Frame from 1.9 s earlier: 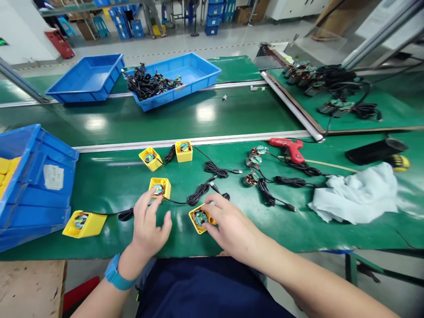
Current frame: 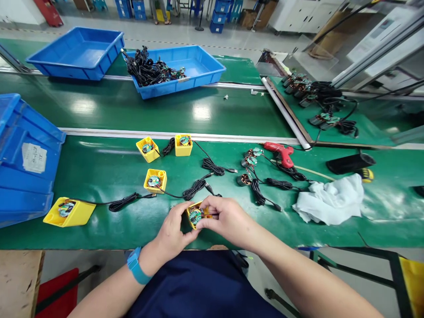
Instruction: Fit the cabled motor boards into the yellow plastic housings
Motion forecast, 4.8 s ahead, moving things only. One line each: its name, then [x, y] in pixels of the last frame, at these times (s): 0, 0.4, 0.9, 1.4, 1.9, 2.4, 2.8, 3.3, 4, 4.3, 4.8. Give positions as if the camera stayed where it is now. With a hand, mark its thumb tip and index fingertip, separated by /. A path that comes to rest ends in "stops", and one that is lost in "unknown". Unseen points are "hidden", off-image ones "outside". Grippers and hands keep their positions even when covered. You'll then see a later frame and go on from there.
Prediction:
yellow plastic housing: [198, 216] [198, 215] [196, 215] [195, 219] [195, 220] [196, 213] [193, 213] [191, 211] stops
motor board with black cable: [196, 216] [196, 219] [196, 215] [194, 215] [193, 216] [196, 218] [199, 226] [191, 212] [190, 211] [187, 210] hidden
left hand: [197, 226]/[190, 204] [197, 227]/[187, 204] [197, 226]/[188, 207] [198, 228]/[199, 220] [199, 226]/[198, 217] [199, 229]/[193, 217] [194, 229]/[188, 215] [193, 222]/[191, 215] [189, 222]/[191, 211] [185, 218]/[189, 215] [187, 218]/[189, 214]
right hand: [199, 224]/[202, 217] [199, 229]/[191, 216] [194, 218]/[196, 214] [192, 218]/[197, 216] [191, 215]/[196, 217] [202, 225]/[188, 219] [201, 233]/[194, 220] [191, 216]/[189, 211] [188, 206]/[191, 213] [184, 207]/[189, 214] [184, 206]/[189, 214]

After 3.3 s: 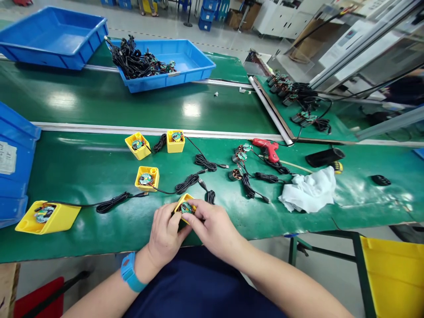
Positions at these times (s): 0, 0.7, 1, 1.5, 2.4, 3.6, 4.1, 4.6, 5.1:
yellow plastic housing: [185, 208] [186, 208] [185, 209] [185, 207] [187, 212] [178, 201] [183, 197] [181, 203] [181, 200]
motor board with black cable: [186, 208] [185, 208] [181, 206] hidden hidden hidden [183, 198] [183, 204] [181, 202]
left hand: [188, 218]/[186, 211] [184, 218]/[185, 207] [180, 215]/[184, 211] [182, 215]/[184, 211] [185, 216]/[179, 213] [183, 219]/[180, 207] [181, 217]/[183, 201] [181, 215]/[180, 205] [179, 217]/[180, 206]
right hand: [186, 212]/[184, 207] [182, 202]/[186, 210] [178, 204]/[184, 210] [179, 203]/[184, 210] [179, 203]/[183, 210] [183, 206]/[183, 207] [191, 206]/[188, 208] [186, 208]/[178, 200] [186, 206]/[184, 205]

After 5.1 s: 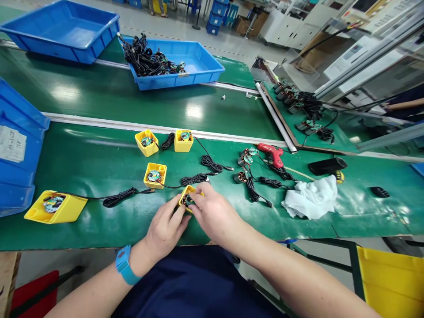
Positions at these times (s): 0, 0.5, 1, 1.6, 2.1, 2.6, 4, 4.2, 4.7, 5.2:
yellow plastic housing: [188, 199] [191, 201] [189, 201] [192, 198] [193, 196] [197, 206] [201, 215] [201, 213] [200, 202] [203, 199]
motor board with black cable: [188, 201] [192, 199] [190, 202] [191, 201] [194, 203] [198, 206] [202, 214] [202, 212] [202, 203] [203, 198]
left hand: [185, 216]/[188, 204] [187, 218]/[191, 207] [186, 217]/[191, 204] [186, 218]/[192, 204] [184, 213]/[194, 207] [193, 219]/[195, 201] [193, 224]/[205, 222] [193, 223]/[205, 219] [196, 210]/[202, 206] [202, 203]/[201, 195]
right hand: [193, 205]/[190, 204] [195, 204]/[192, 201] [193, 205]/[193, 207] [194, 206]/[192, 208] [194, 206]/[194, 209] [208, 205]/[202, 202] [207, 228]/[203, 217] [207, 225]/[203, 217] [207, 212]/[205, 199] [206, 206]/[205, 188]

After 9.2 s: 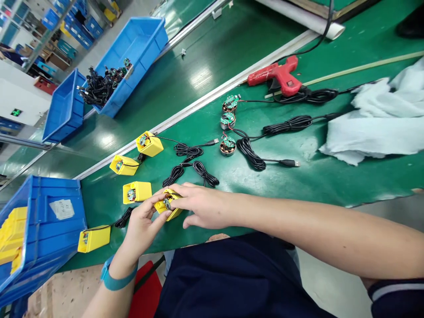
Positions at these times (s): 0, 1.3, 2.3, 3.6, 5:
left hand: [169, 212]/[166, 197] [168, 212]/[165, 196] [170, 212]/[168, 196] [165, 217]/[164, 200] [169, 224]/[166, 213]
right hand: [182, 227]/[173, 213] [179, 202]/[175, 205] [176, 209]/[173, 213] [178, 209]/[173, 205] [172, 214]/[167, 209]

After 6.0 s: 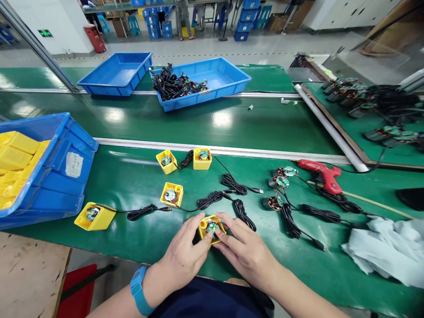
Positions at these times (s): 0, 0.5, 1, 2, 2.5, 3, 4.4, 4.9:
yellow plastic housing: [212, 230] [211, 231] [212, 230] [216, 230] hidden hidden [214, 226] [204, 216]
motor board with black cable: [213, 229] [212, 230] [213, 230] [218, 232] hidden hidden [214, 225] [204, 214]
red hot glue gun: [324, 173] [324, 173] [324, 173] [324, 173] [324, 173] [326, 163] outside outside
right hand: [220, 239]/[216, 234] [219, 240]/[215, 235] [249, 235]/[240, 228] [223, 238]/[217, 228] outside/[411, 203] [323, 164]/[327, 169] outside outside

